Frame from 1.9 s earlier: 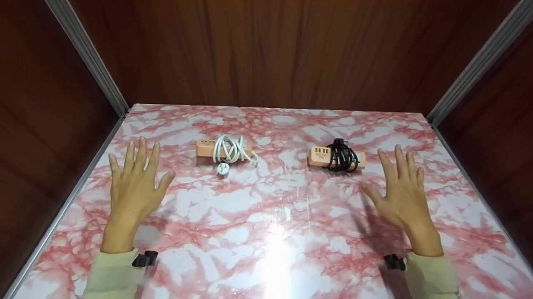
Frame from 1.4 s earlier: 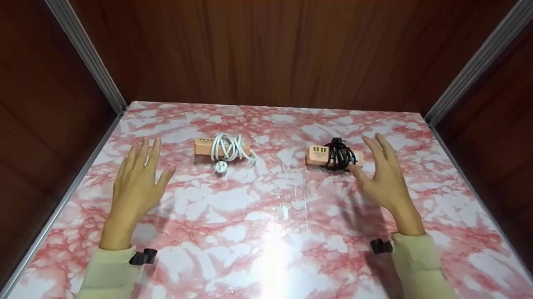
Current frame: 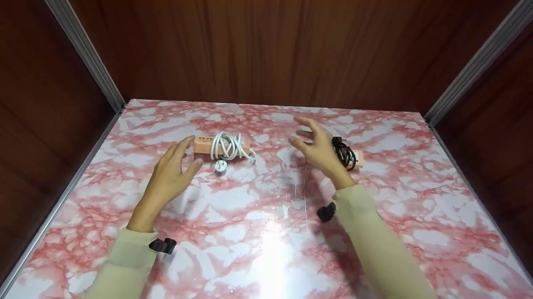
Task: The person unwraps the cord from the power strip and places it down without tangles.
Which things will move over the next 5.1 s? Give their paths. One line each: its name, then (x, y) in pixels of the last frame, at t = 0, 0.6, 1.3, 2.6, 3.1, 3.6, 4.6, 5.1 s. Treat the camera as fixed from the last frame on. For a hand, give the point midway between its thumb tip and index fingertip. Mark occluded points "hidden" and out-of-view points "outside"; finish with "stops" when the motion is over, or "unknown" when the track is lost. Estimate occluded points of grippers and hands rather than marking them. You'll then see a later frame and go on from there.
left hand: (202, 145) (213, 150) (217, 155) (219, 157) (218, 158) (218, 159) (228, 164) (225, 162)
right hand: (296, 126) (269, 133) (257, 141) (245, 145) (242, 146) (238, 144) stops

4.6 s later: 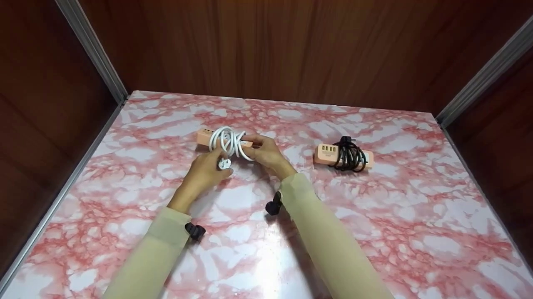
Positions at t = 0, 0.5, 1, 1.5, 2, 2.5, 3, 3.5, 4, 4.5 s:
peach power strip with white cord: (225, 140) (225, 140) (239, 133) (275, 120) (285, 123) (289, 133) (290, 137) (289, 140) stops
left hand: (234, 161) (231, 159) (240, 154) (267, 149) (267, 147) (266, 144) (259, 136) (259, 124) (257, 121) (251, 116)
right hand: (244, 142) (244, 139) (262, 132) (299, 123) (312, 127) (319, 134) (320, 136) stops

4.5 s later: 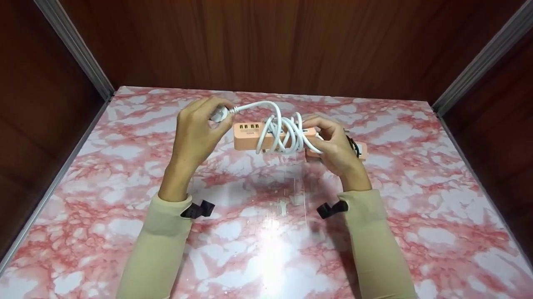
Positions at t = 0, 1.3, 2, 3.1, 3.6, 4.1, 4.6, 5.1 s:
peach power strip with white cord: (276, 136) (287, 120) (290, 117) stops
left hand: (236, 108) (236, 109) (238, 121) (244, 132) (248, 142) (249, 150) stops
right hand: (306, 131) (318, 120) (322, 118) stops

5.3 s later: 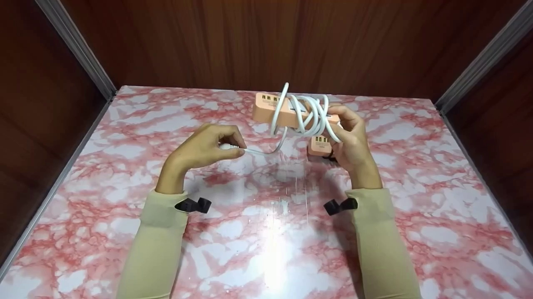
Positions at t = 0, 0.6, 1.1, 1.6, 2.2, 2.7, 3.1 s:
left hand: (248, 149) (245, 142) (243, 136) (240, 129) (238, 123) (243, 105) (249, 92)

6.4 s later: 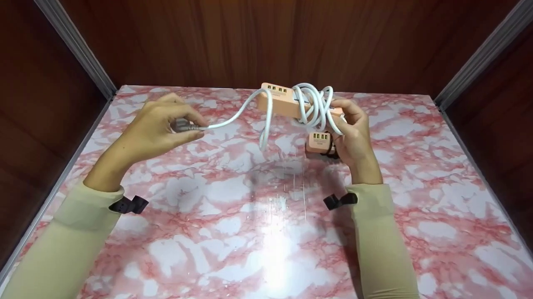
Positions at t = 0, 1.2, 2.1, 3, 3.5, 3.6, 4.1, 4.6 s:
peach power strip with white cord: hidden (299, 106) (296, 108) (295, 108) (295, 109) (295, 108) (291, 108) (287, 113)

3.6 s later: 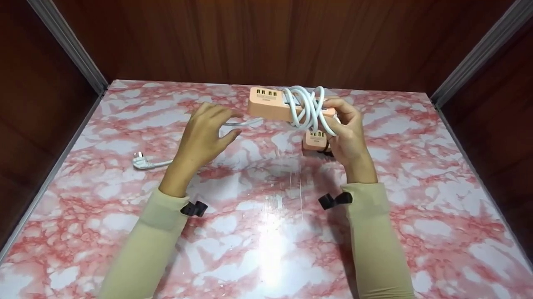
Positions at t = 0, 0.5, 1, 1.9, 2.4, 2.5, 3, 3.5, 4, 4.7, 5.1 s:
peach power strip with white cord: (291, 105) (288, 105) (283, 111) (282, 116) (281, 117) (281, 116) (283, 116) (286, 113) (288, 111) stops
left hand: (245, 121) (249, 122) (248, 123) (243, 111) (238, 105) (237, 104) (232, 99) (229, 96) (225, 97) (224, 107) (228, 118)
right hand: (324, 109) (320, 111) (317, 113) (315, 116) (315, 117) (315, 117) (316, 116) (318, 114) stops

